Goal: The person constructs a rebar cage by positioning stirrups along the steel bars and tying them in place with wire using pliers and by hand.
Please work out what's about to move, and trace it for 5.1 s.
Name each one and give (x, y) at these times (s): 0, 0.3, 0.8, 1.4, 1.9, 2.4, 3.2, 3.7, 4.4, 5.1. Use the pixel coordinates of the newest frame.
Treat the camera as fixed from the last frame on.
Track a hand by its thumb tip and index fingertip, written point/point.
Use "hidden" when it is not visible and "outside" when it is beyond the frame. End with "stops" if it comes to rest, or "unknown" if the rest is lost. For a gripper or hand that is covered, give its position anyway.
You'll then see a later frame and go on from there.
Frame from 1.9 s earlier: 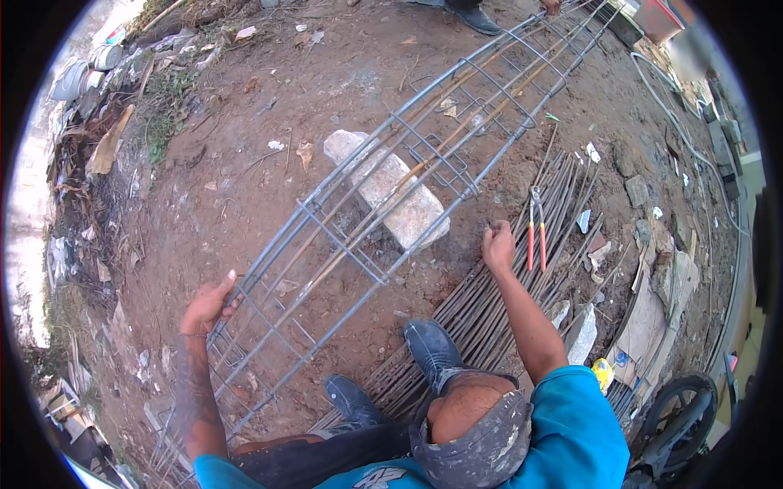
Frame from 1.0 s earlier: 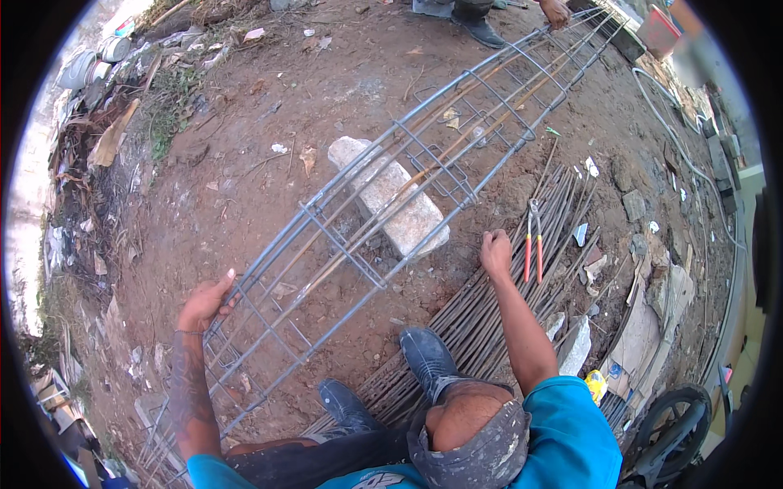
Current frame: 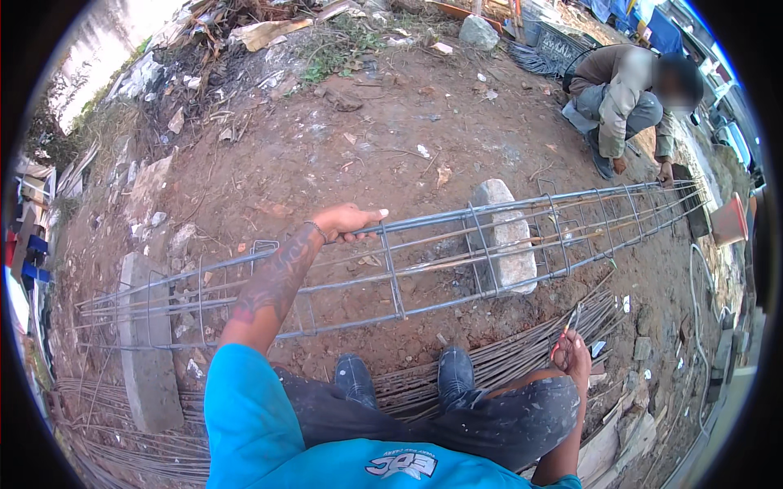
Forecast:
thin tie wire: hidden (595, 319) (487, 255) (408, 207) (395, 212) (383, 207) (417, 244) (405, 244) (382, 225) (382, 222)
left hand: (388, 213)/(370, 237) (390, 217)/(371, 236) (393, 216)/(372, 232) (396, 216)/(373, 230) (389, 213)/(385, 217) (379, 209)/(374, 224) (388, 209)/(377, 229) (391, 213)/(378, 232) (376, 215)/(382, 215) (380, 214)/(383, 218)
right hand: (574, 341)/(570, 332) (593, 324)/(590, 318) (489, 267)/(489, 261) (412, 196)/(411, 207) (395, 192)/(392, 201) (393, 184)/(402, 175) (457, 254)/(451, 260) (415, 257)/(412, 249) (388, 228)/(384, 224) (387, 229)/(384, 221)

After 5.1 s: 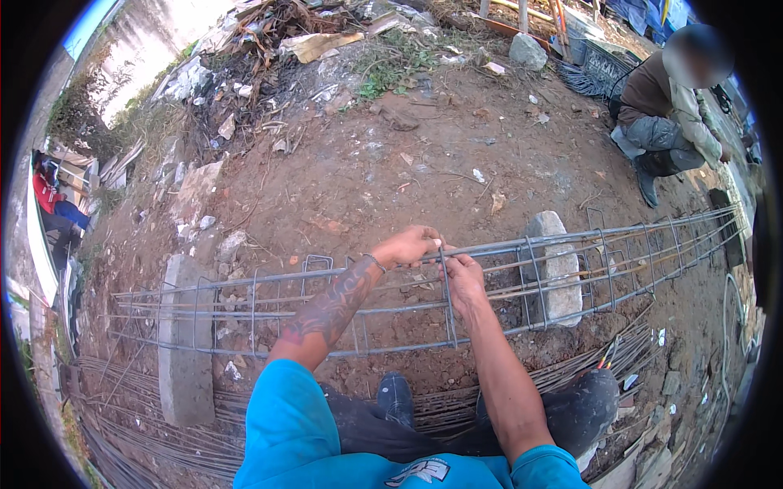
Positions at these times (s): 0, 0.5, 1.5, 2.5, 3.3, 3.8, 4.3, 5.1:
left hand: (440, 243)/(441, 247) (441, 238)/(436, 245) (441, 246)/(437, 250) (435, 262)/(428, 250) (431, 256)/(424, 249) (420, 251)/(414, 250) (434, 241)/(431, 248) (436, 242)/(431, 246)
right hand: (445, 257)/(442, 249) (439, 261)/(436, 264) (440, 257)/(438, 269) (438, 248)/(437, 268) (438, 249)/(434, 263) (438, 248)/(437, 258) (440, 246)/(445, 243) (431, 260)/(442, 260)

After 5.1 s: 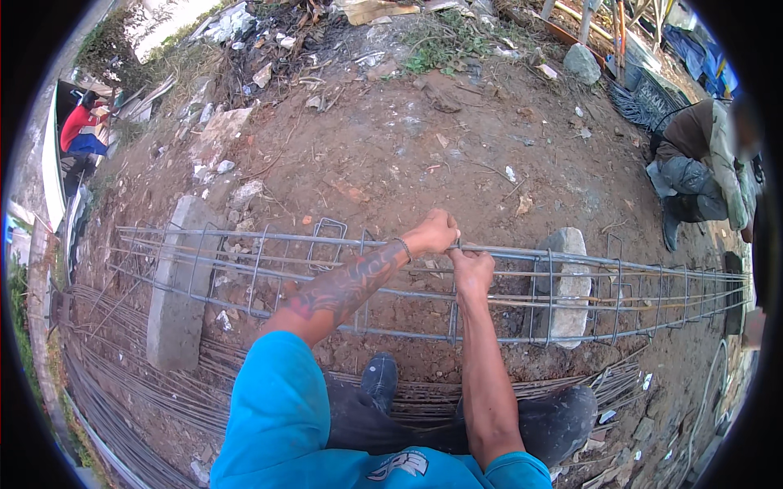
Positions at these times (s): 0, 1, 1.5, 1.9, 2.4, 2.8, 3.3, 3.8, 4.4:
thin tie wire: (458, 243) (459, 239) (469, 237) (464, 226) (471, 217) (468, 209) (450, 213) (482, 203) (487, 203)
left hand: (458, 233)/(452, 235) (463, 229)/(459, 228) (465, 231)/(463, 229) (463, 232)/(459, 231) (463, 227)/(459, 229) (466, 232)/(460, 235) (466, 237)/(458, 232) (469, 227)/(453, 232) (468, 211)/(457, 220)
right hand: (449, 251)/(460, 253) (458, 247)/(462, 261) (491, 233)/(493, 230) (477, 234)/(485, 227) (471, 213)/(476, 202) (464, 212)/(468, 202) (438, 197)/(441, 193) (493, 255)/(492, 239) (472, 252)/(469, 229)

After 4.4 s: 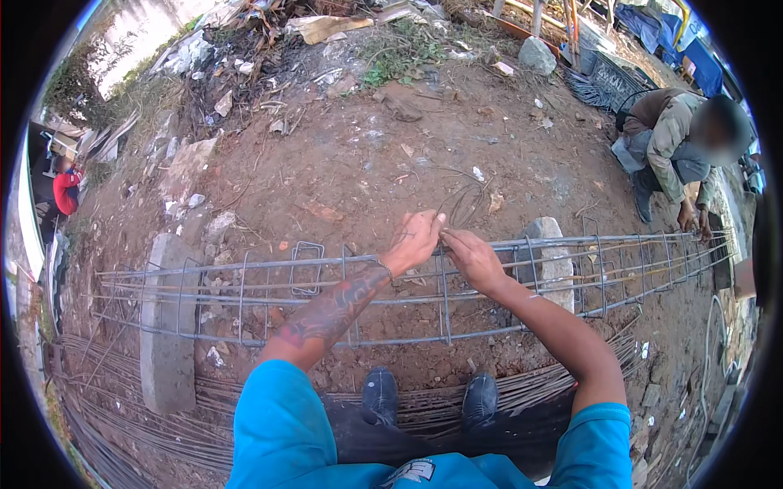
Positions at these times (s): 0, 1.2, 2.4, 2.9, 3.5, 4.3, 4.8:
red-handled pliers: hidden (602, 354) (649, 329) (496, 210) (489, 209) (475, 203) (468, 199)
thin tie wire: (460, 205) (452, 198) (452, 198) (452, 198) (452, 198) (445, 200) (444, 197)
left hand: (443, 216)/(432, 226) (416, 254)/(423, 243) (421, 259)/(430, 244) (432, 259)/(439, 246) (441, 254)/(444, 248) (441, 247)/(435, 250) (438, 246)/(434, 244)
right hand: (451, 255)/(445, 234) (584, 288)/(589, 265) (649, 342)/(641, 345) (523, 210)/(524, 200) (524, 193)/(517, 188) (505, 180)/(498, 172) (491, 173)/(481, 163)

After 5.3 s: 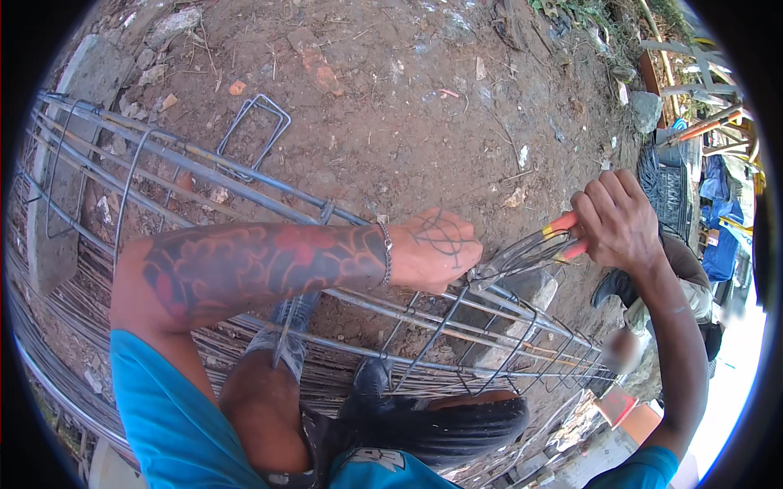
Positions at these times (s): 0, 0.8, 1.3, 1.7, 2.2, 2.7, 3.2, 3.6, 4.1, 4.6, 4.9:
red-handled pliers: (532, 251) (566, 231) (566, 281) (570, 245) (512, 195) (491, 185) (548, 236) (552, 225) (518, 196) (535, 225) (512, 204)
thin tie wire: (520, 254) (518, 277) (517, 295) (494, 263) (474, 238) (463, 223) (537, 253) (490, 283) (499, 253) (536, 281) (505, 260)
left hand: (452, 282)/(451, 262) (583, 245)/(548, 243) (591, 290)/(592, 257) (575, 242)/(559, 220) (557, 192)/(529, 179) (529, 171)/(512, 156) (561, 264)/(557, 192) (591, 226)/(563, 239) (554, 201)/(530, 186) (561, 220)/(567, 198) (540, 171)/(538, 147)
right hand: (582, 220)/(594, 211) (645, 192)/(650, 165) (691, 264)/(686, 231) (710, 219)/(649, 165) (576, 98)/(555, 118) (534, 93)/(520, 114) (666, 171)/(626, 163) (670, 165)/(602, 130) (584, 82)/(582, 104) (616, 101)/(568, 124) (606, 95)/(580, 110)

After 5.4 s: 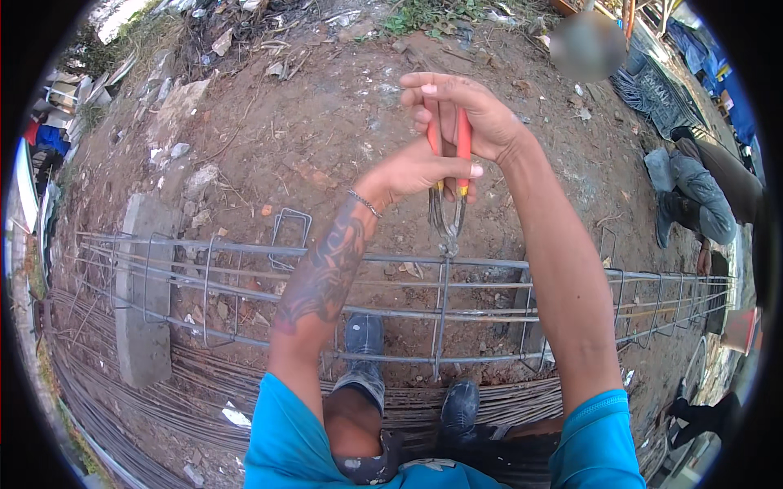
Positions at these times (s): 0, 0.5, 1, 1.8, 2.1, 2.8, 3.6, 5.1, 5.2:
red-handled pliers: (449, 183) (450, 173) (445, 187) (456, 179) (449, 185) (464, 176) (645, 412) (585, 402) (573, 397)
thin tie wire: (442, 220) (449, 233) (458, 226) (465, 228) (469, 232) (480, 239) hidden hidden hidden
left hand: (482, 173)/(474, 179) (486, 165)/(482, 173) (482, 174)/(485, 176) (483, 193)/(468, 163) (486, 180)/(471, 153) (497, 201)/(479, 193) (429, 256)/(434, 243) (565, 460)/(568, 432) (548, 477)/(560, 437)
right hand: (421, 69)/(405, 80) (432, 59)/(433, 100) (420, 71)/(396, 95) (449, 82)/(423, 119) (412, 99)/(447, 93) (479, 72)/(454, 105) (687, 381)/(676, 382) (649, 361)/(646, 364) (639, 358)/(637, 360)

